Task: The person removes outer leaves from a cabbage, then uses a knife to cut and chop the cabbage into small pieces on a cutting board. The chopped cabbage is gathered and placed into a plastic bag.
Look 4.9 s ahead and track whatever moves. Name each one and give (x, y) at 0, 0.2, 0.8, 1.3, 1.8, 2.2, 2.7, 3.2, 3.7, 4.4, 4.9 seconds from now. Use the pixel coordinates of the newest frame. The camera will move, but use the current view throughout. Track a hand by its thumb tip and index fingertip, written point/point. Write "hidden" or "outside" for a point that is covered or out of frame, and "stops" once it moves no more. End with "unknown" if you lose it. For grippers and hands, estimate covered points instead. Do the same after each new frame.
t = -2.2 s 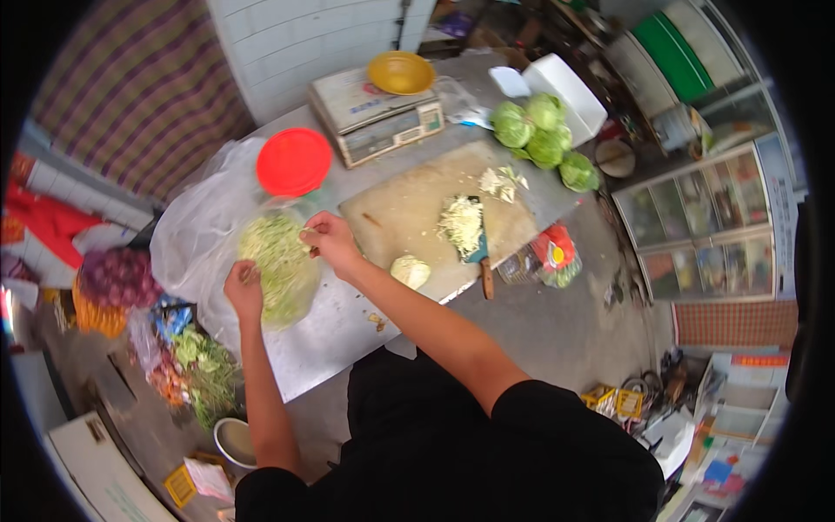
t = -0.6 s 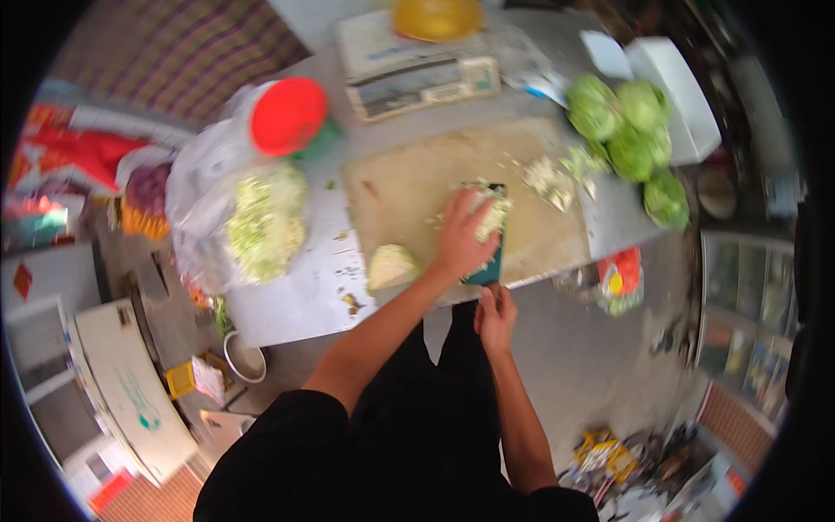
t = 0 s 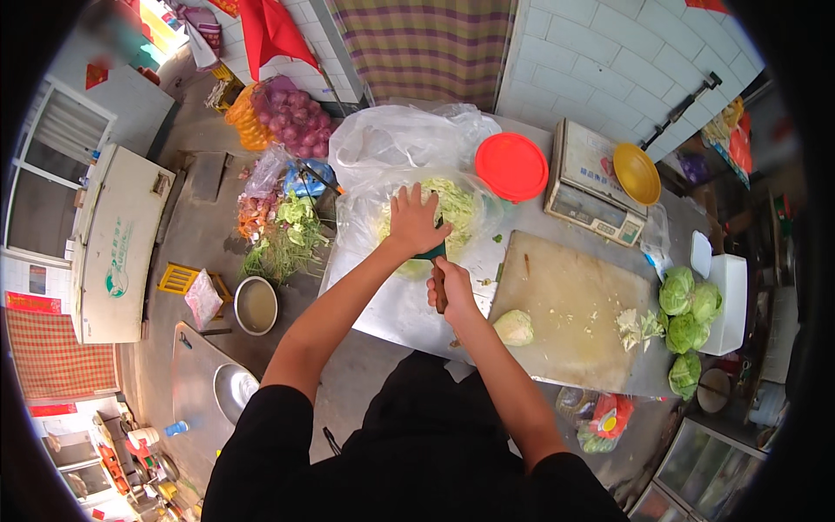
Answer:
cleaver with wooden handle: (434, 252) (428, 257) (578, 377) (548, 338) (514, 302) (546, 277) (544, 376) (551, 331) (533, 332) (527, 324) (531, 334)
pale cabbage wedge: (514, 328) (514, 328) (514, 328) (514, 328) (514, 328) (514, 328) (512, 320) (537, 331) (537, 337) (532, 338) (529, 344)
left hand: (446, 225)/(432, 195) (438, 215)/(432, 192) (542, 322)/(554, 292) (566, 319)/(557, 291) (506, 264)/(481, 233) (426, 203)/(426, 183) (480, 338)/(515, 322) (521, 347)/(536, 329) (519, 347)/(536, 332) (516, 346)/(529, 333) (512, 347)/(525, 335)
right hand: (438, 258)/(435, 271) (438, 272)/(437, 285) (565, 409)/(559, 418) (545, 371)/(545, 381) (518, 348)/(525, 354) (551, 334)/(555, 338) (566, 400)/(571, 401) (574, 363)/(574, 363) (562, 360)/(562, 359) (559, 354)/(556, 352) (564, 364)/(563, 359)

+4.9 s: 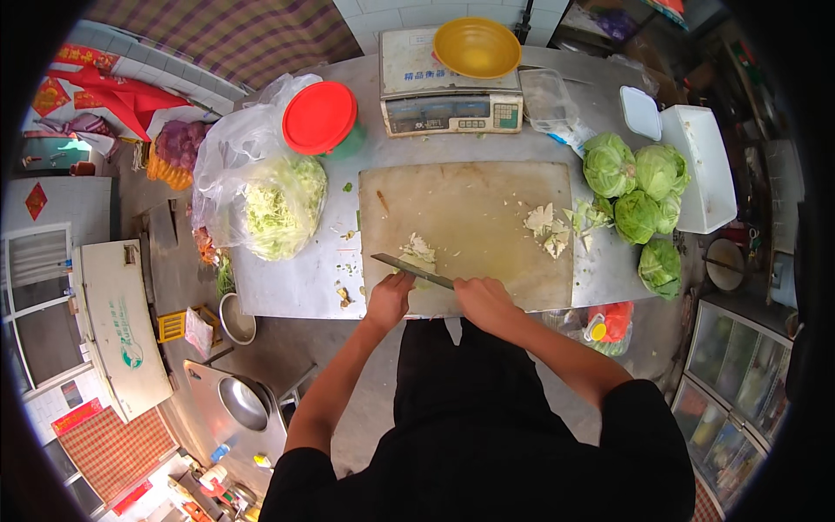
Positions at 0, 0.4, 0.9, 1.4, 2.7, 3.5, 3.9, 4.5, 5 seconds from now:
cleaver with wooden handle: (416, 271) (413, 271) (412, 270) (421, 274) (403, 266) (405, 277) (406, 277) (421, 289) (402, 279)
left hand: (405, 289)/(414, 272) (405, 291)/(413, 272) (405, 293)/(412, 273) (406, 291)/(412, 274) (397, 293)/(404, 280) (396, 301)/(402, 282) stops
right hand: (467, 295)/(466, 289) (463, 296)/(462, 292) (459, 294)/(458, 288) (470, 299)/(469, 293) (447, 287)/(444, 284) (447, 304)/(445, 297) (445, 301)/(443, 295) (467, 313)/(464, 308) (448, 303)/(446, 294)

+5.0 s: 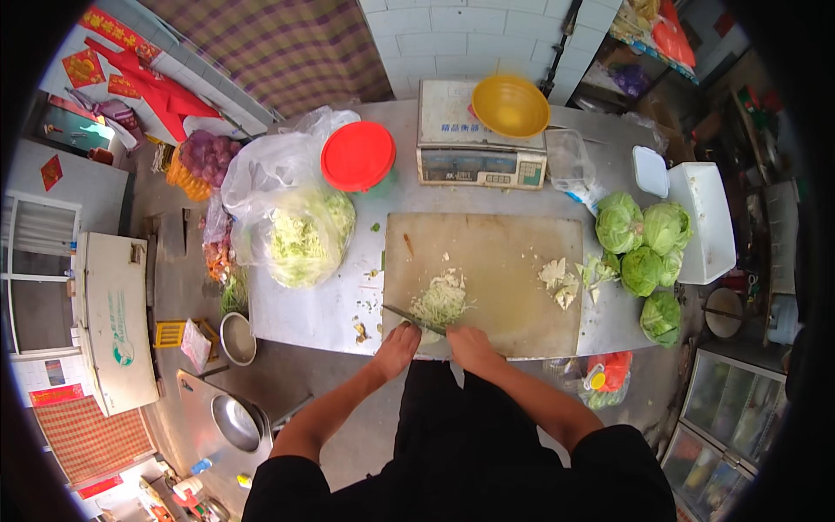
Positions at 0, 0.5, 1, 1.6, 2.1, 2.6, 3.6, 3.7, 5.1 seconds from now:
cleaver with wooden handle: (417, 321) (418, 325) (441, 321) (429, 317) (425, 315) (428, 321) (437, 333) (428, 328) (415, 328)
right hand: (459, 346)/(458, 338) (453, 350)/(453, 343) (482, 345)/(479, 337) (471, 343)/(469, 338) (464, 338)/(462, 329) (471, 343)/(470, 338) (475, 350)/(475, 347) (470, 348)/(469, 344) (463, 352)/(463, 347)

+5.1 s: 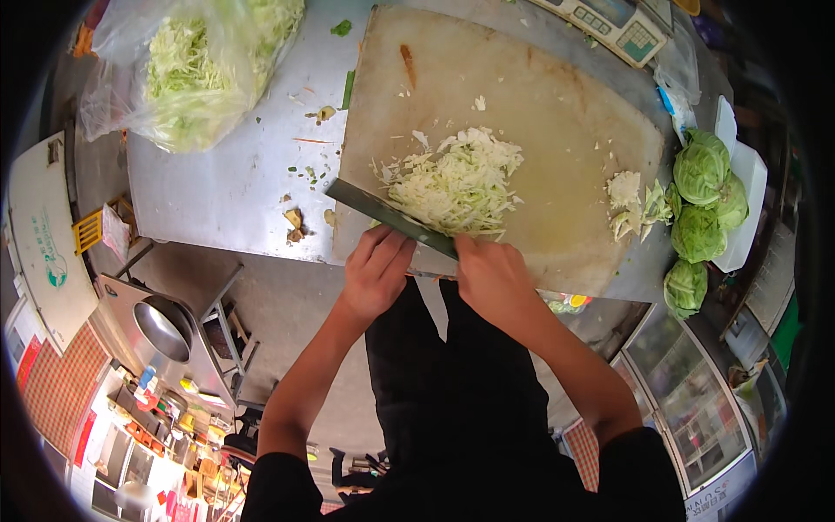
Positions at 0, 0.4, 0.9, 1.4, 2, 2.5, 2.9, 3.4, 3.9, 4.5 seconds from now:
cleaver with wooden handle: (395, 219) (405, 227) (397, 221) (397, 227) (429, 252) (421, 243) (396, 221) (385, 216) (453, 237) (513, 278)
pile of shredded cabbage: (457, 183) (457, 183) (457, 183) (457, 183) (457, 183) (457, 183) (457, 183) (457, 183) (457, 183) (448, 206)
left hand: (395, 260)/(410, 241) (396, 256)/(411, 240) (397, 258)/(410, 240) (399, 257)/(409, 241) (397, 259)/(406, 243) (397, 256)/(404, 239) (399, 250)/(402, 239) (400, 249)/(403, 239) (449, 316)/(483, 281) (475, 197)/(508, 139)
right hand: (473, 275)/(476, 267) (483, 282)/(485, 275) (476, 275)/(478, 266) (473, 278)/(476, 271) (496, 301)/(499, 296) (489, 291)/(492, 286) (462, 266)/(466, 263) (449, 257)/(451, 254) (514, 306)/(526, 293) (501, 318)/(497, 326)

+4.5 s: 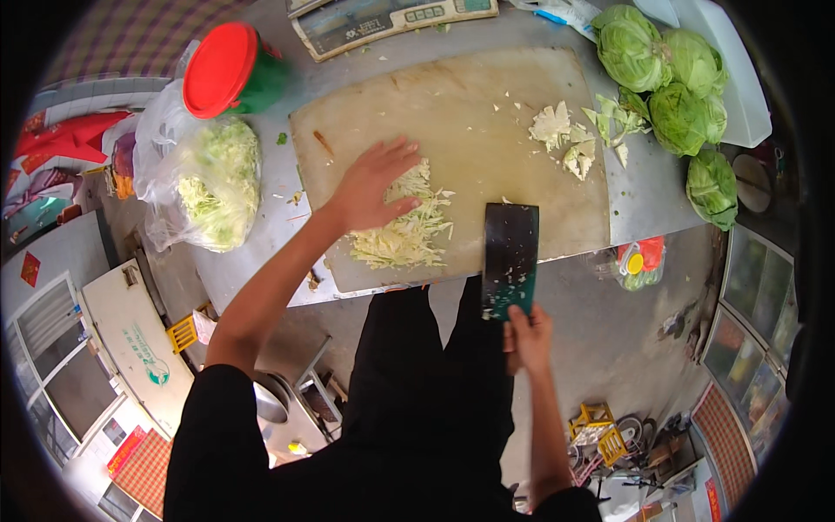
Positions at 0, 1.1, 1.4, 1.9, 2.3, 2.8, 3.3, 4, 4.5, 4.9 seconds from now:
cleaver with wooden handle: (510, 265) (236, 289) (209, 216) (277, 290) (507, 218) (399, 222) (224, 208) (589, 258) (663, 332) (677, 265)
whole green cabbage: (682, 119) (682, 119) (682, 119) (682, 119) (682, 119) (682, 119) (682, 119) (682, 119) (669, 139) (648, 185)
pile of shredded cabbage: (404, 224) (196, 222) (199, 189) hidden hidden hidden hidden hidden hidden hidden
left hand: (417, 208)/(420, 151) (219, 241)/(181, 196) (214, 172)/(199, 151) (218, 137)/(192, 112) (346, 222)/(314, 186) (393, 232)/(346, 211) (219, 199)/(195, 187) (476, 193)/(472, 144) (659, 170)/(681, 121) (636, 216)/(629, 138)
right hand: (511, 306)/(511, 316) (227, 288)/(235, 290) (211, 202)/(209, 214) (306, 323)/(307, 329) (503, 252)/(501, 266) (431, 247)/(437, 253) (250, 240)/(270, 252) (586, 306)/(590, 305) (649, 363)/(648, 370) (668, 308)/(669, 308)

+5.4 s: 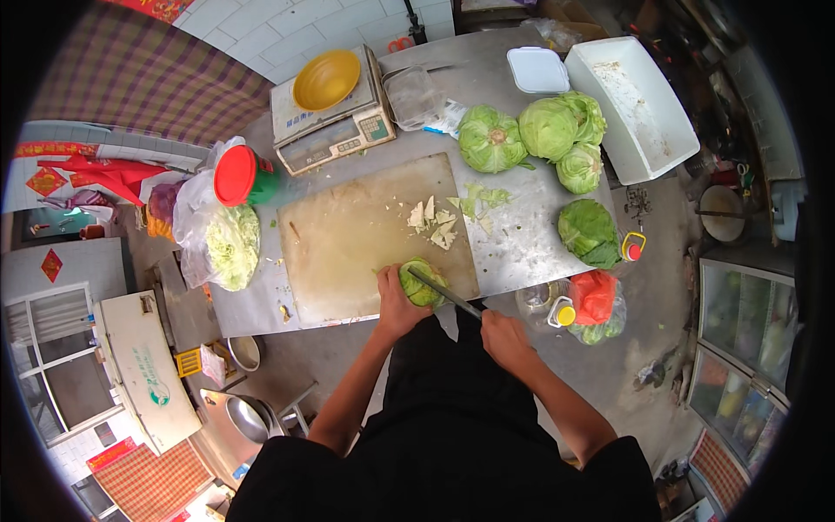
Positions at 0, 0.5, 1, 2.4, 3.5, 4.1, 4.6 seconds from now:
cleaver with wooden handle: (445, 292) (404, 262) (391, 264) hidden (104, 355) stops
whole green cabbage: (420, 283) (415, 276) (356, 325) (168, 363) (127, 311) (119, 320) (126, 324)
left hand: (428, 304)/(403, 264) (422, 295)/(393, 263) (370, 346)/(333, 322) (168, 380)/(175, 356) (124, 320)/(131, 305) (118, 331)/(122, 312) (123, 329)/(121, 307)
right hand: (487, 325)/(489, 324) (446, 279)/(446, 277) (446, 275)/(444, 250) (146, 343)/(149, 336) (129, 318)/(122, 307) (118, 322)/(116, 320) (108, 302)/(109, 299)

